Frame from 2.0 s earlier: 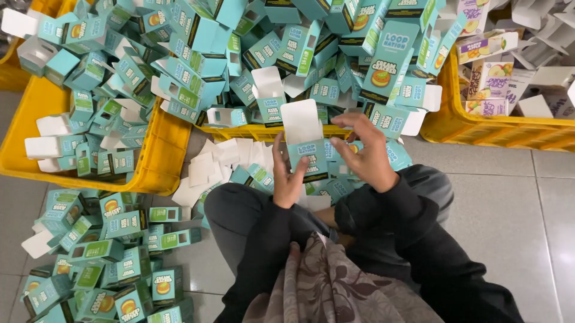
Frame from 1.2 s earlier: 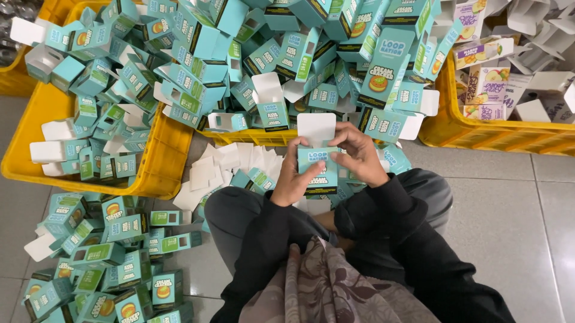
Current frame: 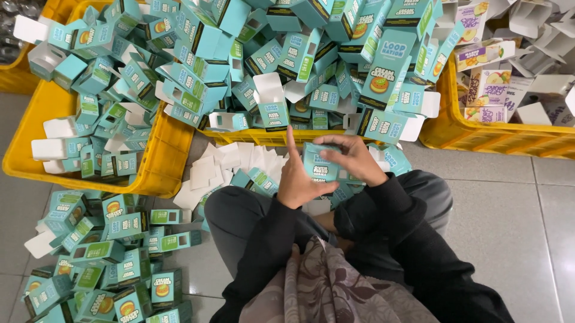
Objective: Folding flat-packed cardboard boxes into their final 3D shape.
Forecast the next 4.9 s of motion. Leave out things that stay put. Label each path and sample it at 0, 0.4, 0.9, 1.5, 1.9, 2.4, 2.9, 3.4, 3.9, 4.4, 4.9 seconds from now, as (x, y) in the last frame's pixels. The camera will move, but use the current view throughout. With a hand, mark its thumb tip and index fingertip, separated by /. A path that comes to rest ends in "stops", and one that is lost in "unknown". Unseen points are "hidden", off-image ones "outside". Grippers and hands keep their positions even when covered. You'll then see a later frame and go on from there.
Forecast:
teal cardboard box: (321, 162) (323, 158) (320, 160) (319, 162) (319, 160) (319, 161) (227, 165) (88, 237) (139, 208) stops
teal cardboard box: (343, 18) (343, 18) (343, 18) (343, 18) (343, 18) (343, 18) (343, 18) (343, 18) (343, 18) (343, 18) outside
left hand: (336, 182)/(288, 129) (339, 178)/(302, 136) (334, 180)/(305, 135) (332, 180)/(297, 133) (331, 177)/(293, 132) (331, 182)/(290, 132) (230, 173)/(223, 163) (84, 239)/(77, 244) (106, 231)/(87, 232) (188, 237)/(169, 236) (211, 217)/(191, 210)
right hand: (322, 152)/(318, 144) (326, 141)/(318, 132) (327, 141)/(318, 134) (315, 155)/(312, 135) (314, 154)/(323, 139) (313, 157)/(310, 141) (345, 155)/(345, 135) (343, 181)/(339, 169) (322, 140)/(318, 125) (322, 20)/outside (318, 32)/outside

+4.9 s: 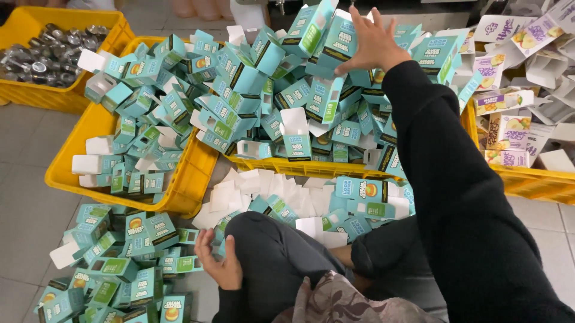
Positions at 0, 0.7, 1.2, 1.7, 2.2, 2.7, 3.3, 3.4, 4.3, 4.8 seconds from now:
teal cardboard box: (340, 43) (324, 138) (245, 157) (228, 174) (233, 168) (283, 177) (297, 169) (297, 168) (314, 173) (319, 169)
left hand: (229, 239)/(211, 231) (337, 184)/(303, 145) (258, 164)/(232, 161) (236, 168)/(210, 185) (245, 175)/(217, 176) (278, 189)/(278, 178) (283, 177)/(296, 168) (282, 175)/(298, 168) (318, 184)/(306, 166) (323, 178)/(310, 165)
right hand: (342, 74)/(352, 8) (339, 154)/(333, 143) (321, 187)/(316, 177) (288, 188)/(291, 180) (287, 190)/(290, 185) (341, 177)/(339, 165) (326, 189)/(325, 166) (330, 183)/(327, 167) (335, 181)/(316, 181) (332, 170)/(334, 186)

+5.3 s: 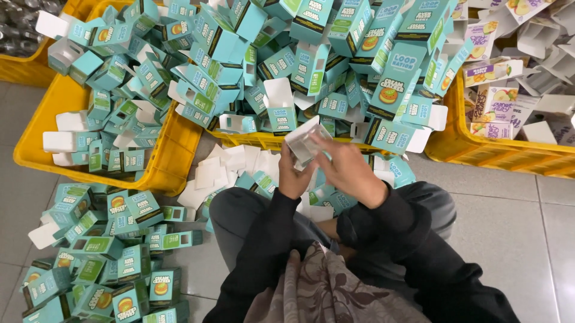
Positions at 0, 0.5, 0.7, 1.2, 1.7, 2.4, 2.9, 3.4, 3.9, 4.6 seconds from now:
teal cardboard box: (305, 144) (327, 160) (327, 162) (323, 173) (320, 172) (319, 162) (320, 159) (318, 160) (317, 160) (327, 164)
left hand: (316, 161)/(298, 138) (334, 176)/(308, 134) (332, 172)/(303, 129) (324, 174)/(312, 154) (320, 163)/(311, 152) (333, 179)/(287, 129) (334, 180)/(286, 130) (331, 180)/(285, 128) (331, 181)/(287, 126) (343, 186)/(306, 125)
right hand: (322, 150)/(310, 140) (341, 159)/(344, 126) (341, 156)/(339, 127) (337, 156)/(334, 158) (334, 155)/(336, 153) (329, 148)/(330, 150) (326, 141)/(319, 133) (327, 142)/(313, 134) (328, 145)/(314, 135) (327, 160)/(315, 143)

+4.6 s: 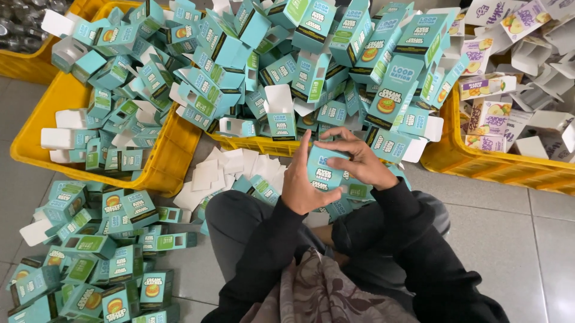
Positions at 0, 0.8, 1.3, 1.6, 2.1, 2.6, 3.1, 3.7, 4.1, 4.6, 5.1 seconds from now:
teal cardboard box: (327, 167) (329, 185) (153, 189) (98, 243) (135, 248) stops
teal cardboard box: (349, 33) (349, 33) (349, 33) (349, 33) (349, 33) (364, 20) (305, 136) (262, 154) (261, 153) (261, 156) (289, 171)
white cardboard insert: hidden hidden hidden hidden hidden hidden hidden hidden hidden (297, 166) (313, 158)
left hand: (342, 189)/(307, 128) (326, 186)/(317, 163) (157, 187)/(113, 197) (90, 242)/(57, 269) (237, 201)/(192, 194) (241, 199)/(210, 188) (316, 157)/(286, 135) (270, 164)/(255, 150) (269, 164)/(255, 151) (269, 168)/(257, 154) (284, 185)/(288, 172)
right hand: (327, 163)/(316, 145) (332, 170)/(330, 165) (342, 179)/(344, 160) (347, 181)/(344, 169) (360, 69)/outside (359, 53)/outside (316, 157)/(306, 151) (285, 175)/(286, 167) (277, 175)/(284, 167) (309, 162)/(309, 154) (306, 171)/(311, 142)

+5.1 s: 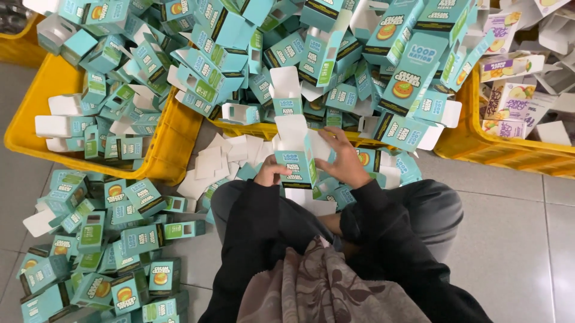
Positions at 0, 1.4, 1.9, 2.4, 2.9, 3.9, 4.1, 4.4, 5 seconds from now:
teal cardboard box: (295, 160) (292, 148) (294, 147) (294, 146) (297, 149) (328, 178) (341, 183) (340, 190) (331, 167)
left hand: (289, 173)/(293, 160) (301, 161)/(288, 140) (296, 154)/(287, 141) (294, 152)/(284, 142) (300, 155)/(287, 143) (330, 188)/(302, 144) (341, 197)/(322, 154) (337, 192)/(327, 164) (342, 189)/(296, 136)
right hand: (314, 160)/(318, 130) (330, 148)/(330, 139) (298, 149)/(303, 143) (285, 152)/(299, 149) (288, 157)/(290, 150) (352, 179)/(357, 140) (357, 180)/(350, 158) (352, 175)/(351, 171) (344, 161)/(343, 142)

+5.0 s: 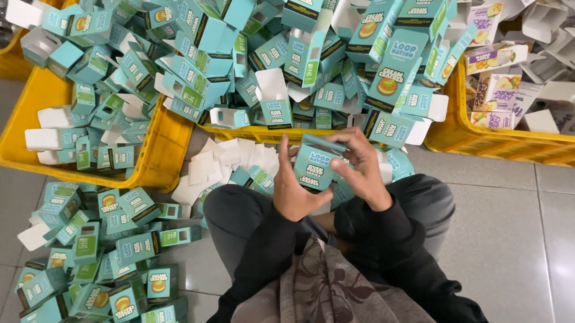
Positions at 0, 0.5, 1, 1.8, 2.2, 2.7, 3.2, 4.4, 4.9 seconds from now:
teal cardboard box: (318, 165) (318, 165) (315, 162) (317, 165) (275, 162) (78, 256) (88, 257) stops
teal cardboard box: (422, 12) (422, 12) (422, 12) (422, 12) (422, 12) (422, 12) (422, 12) (395, 40) (209, 135)
left hand: (331, 186)/(282, 135) (330, 186)/(276, 137) (327, 183)/(268, 136) (327, 187)/(270, 136) (300, 183)/(250, 141) (101, 250)/(57, 266) (119, 222)/(132, 230) (256, 181)/(241, 168) (235, 134)/(207, 133)
right hand: (330, 158)/(330, 139) (327, 145)/(323, 137) (316, 158)/(313, 138) (315, 164)/(305, 145) (321, 157)/(330, 115) (334, 185)/(329, 163) (358, 112)/(372, 124) (393, 85)/(403, 46) (295, 147)/(292, 133)

